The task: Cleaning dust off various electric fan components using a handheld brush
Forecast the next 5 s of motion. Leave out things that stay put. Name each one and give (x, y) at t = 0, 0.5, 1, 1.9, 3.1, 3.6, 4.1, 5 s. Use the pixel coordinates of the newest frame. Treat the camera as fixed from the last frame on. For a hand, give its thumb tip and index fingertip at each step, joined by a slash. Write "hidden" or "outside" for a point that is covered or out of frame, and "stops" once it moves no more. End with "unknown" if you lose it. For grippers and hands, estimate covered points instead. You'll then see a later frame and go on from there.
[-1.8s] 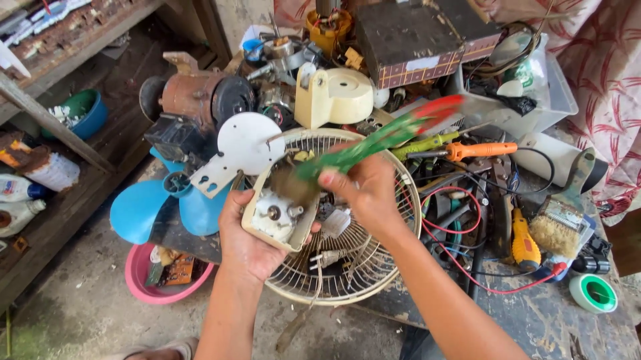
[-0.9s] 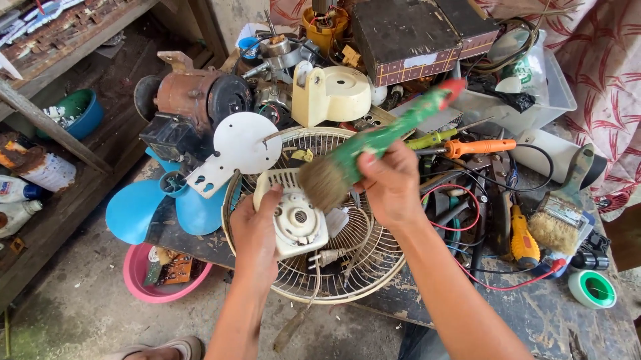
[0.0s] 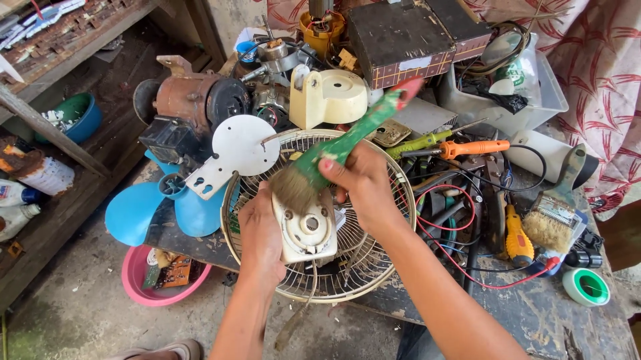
green paintbrush with red tip: (340, 148) (365, 149) (376, 151) (351, 174) (364, 165) (383, 166) (388, 143) (367, 156)
cream vented motor cover: (306, 222) (287, 213) (278, 212) (279, 206) (277, 208) (287, 210) (306, 220) (300, 217)
left hand: (265, 184)/(294, 202) (247, 191)/(274, 199) (238, 187)/(264, 198) (240, 187)/(268, 192) (234, 188)/(261, 196) (242, 194)/(273, 196) (257, 197)/(286, 209) (258, 192)/(277, 220)
right hand: (324, 160)/(325, 155) (340, 164)/(342, 161) (350, 167)/(353, 164) (324, 195)/(326, 183) (340, 188)/(353, 190) (355, 183)/(364, 188) (353, 161)/(376, 174) (338, 167)/(348, 169)

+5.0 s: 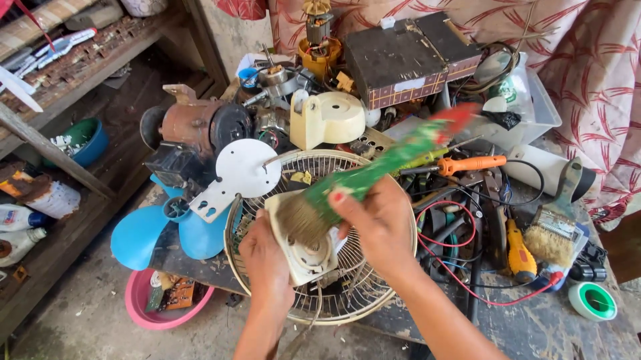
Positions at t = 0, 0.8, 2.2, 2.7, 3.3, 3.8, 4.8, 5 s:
green paintbrush with red tip: (366, 177) (383, 183) (377, 187) (377, 190) (377, 188) (426, 167) (371, 194) (420, 170)
cream vented motor cover: (302, 238) (273, 152) (282, 133) stops
blue three-blade fan propeller: (175, 210) (175, 210) (175, 206) (172, 223) (49, 231) (285, 209) (301, 207) (300, 208)
left hand: (261, 213)/(280, 241) (206, 169)/(232, 173) (169, 219)/(135, 200) (169, 241)/(155, 230) (74, 251)/(41, 241) (266, 223)/(297, 227) (285, 210)/(311, 217) (287, 219)/(299, 218)
right hand: (337, 189)/(348, 190) (353, 194)/(368, 203) (347, 201)/(376, 218) (345, 205)/(375, 221) (347, 201)/(374, 219) (409, 167)/(413, 167) (356, 200)/(362, 187) (383, 179)/(394, 167)

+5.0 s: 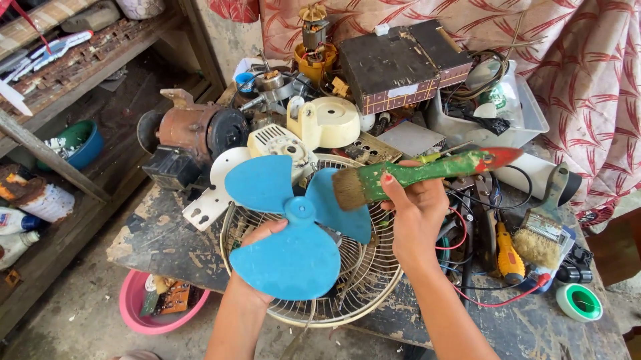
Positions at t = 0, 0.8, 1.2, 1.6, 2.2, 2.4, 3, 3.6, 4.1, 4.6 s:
green paintbrush with red tip: (416, 174) (398, 161) (384, 153) (366, 162) (337, 142) (340, 163) (411, 179) (374, 186) (398, 161) (378, 167)
blue three-blade fan propeller: (299, 211) (306, 223) (307, 225) (307, 226) (311, 226) (308, 228) (275, 206) (278, 209) (285, 213) (298, 217)
left hand: (285, 222)/(297, 221) (310, 227)/(312, 226) (311, 231)/(310, 227) (311, 232)/(310, 227) (318, 236)/(308, 240) (317, 237)/(309, 237) (281, 208)/(266, 200) (287, 211)/(266, 212) (294, 217)/(273, 222) (305, 223)/(294, 229)
right hand: (379, 182)/(390, 171) (368, 173)/(375, 161) (359, 163)/(371, 170) (354, 163)/(359, 159) (310, 157)/(315, 151) (324, 174)/(327, 172) (368, 197)/(373, 186) (353, 198)/(355, 186) (359, 169)/(366, 158) (357, 173)/(363, 161)

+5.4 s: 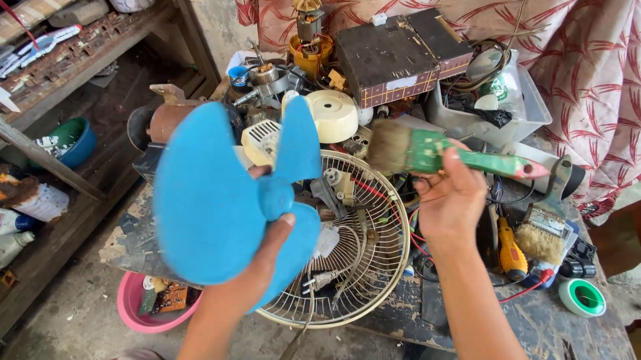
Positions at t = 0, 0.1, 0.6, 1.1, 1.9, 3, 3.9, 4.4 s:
green paintbrush with red tip: (453, 158) (468, 155) (408, 191) (440, 175) (388, 173) (386, 177) (404, 158) (397, 153)
blue three-blade fan propeller: (273, 196) (298, 192) (319, 225) (320, 229) stops
left hand: (290, 221)/(282, 183) (301, 223)/(293, 178) (306, 254)/(306, 207) (314, 248)/(304, 215) (311, 248)/(303, 218) stops
right hand: (438, 152)/(441, 148) (465, 153)/(464, 148) (394, 192)/(392, 183) (399, 182)/(398, 171) (365, 175)/(365, 164) (371, 178)/(371, 166) (366, 173)/(366, 161) (360, 164)/(361, 150)

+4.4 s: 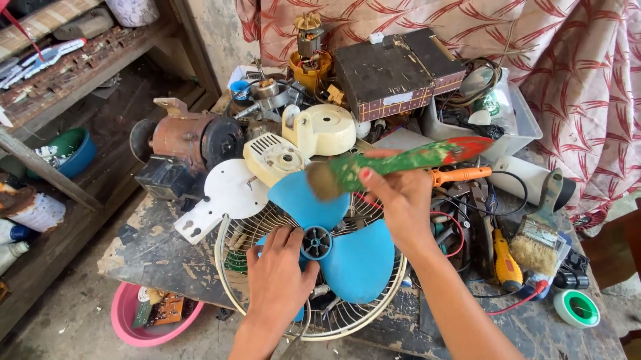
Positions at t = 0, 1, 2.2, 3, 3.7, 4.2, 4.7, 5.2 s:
green paintbrush with red tip: (393, 165) (427, 207) (409, 268) (404, 249) (435, 187) (360, 169) (382, 159) (406, 162)
blue three-blade fan propeller: (316, 243) (317, 243) (316, 244) (317, 244) (313, 214) (298, 195) (304, 199) (314, 171)
left hand: (307, 261)/(300, 232) (309, 263)/(299, 235) (313, 262)/(299, 233) (313, 262)/(300, 233) (309, 233)/(296, 209) (305, 210)/(283, 190) (313, 210)/(288, 202) (308, 214)/(308, 204)
right hand: (357, 175)/(358, 162) (395, 220)/(395, 209) (378, 273)/(380, 251) (383, 251)/(383, 237) (396, 189)/(400, 173) (338, 173)/(341, 161) (354, 170)/(355, 158) (371, 172)/(375, 160)

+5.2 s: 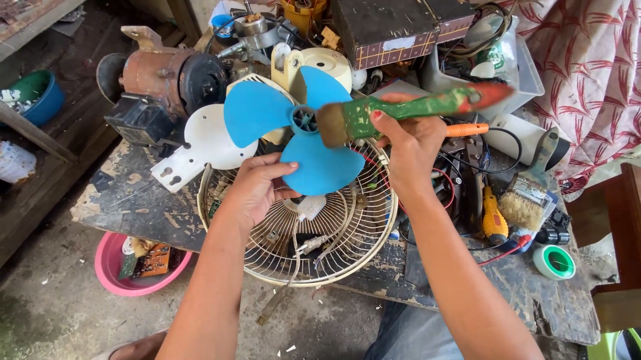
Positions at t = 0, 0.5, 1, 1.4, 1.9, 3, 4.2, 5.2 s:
green paintbrush with red tip: (406, 110) (387, 139) (357, 170) (357, 171) (389, 145) (369, 195) (356, 155) (343, 124)
right hand: (368, 119)/(372, 107) (356, 142)/(365, 126) (338, 172)/(345, 153) (337, 173)/(342, 154) (352, 159)/(358, 142) (346, 190)/(351, 173) (336, 151)/(339, 134) (320, 130)/(324, 114)

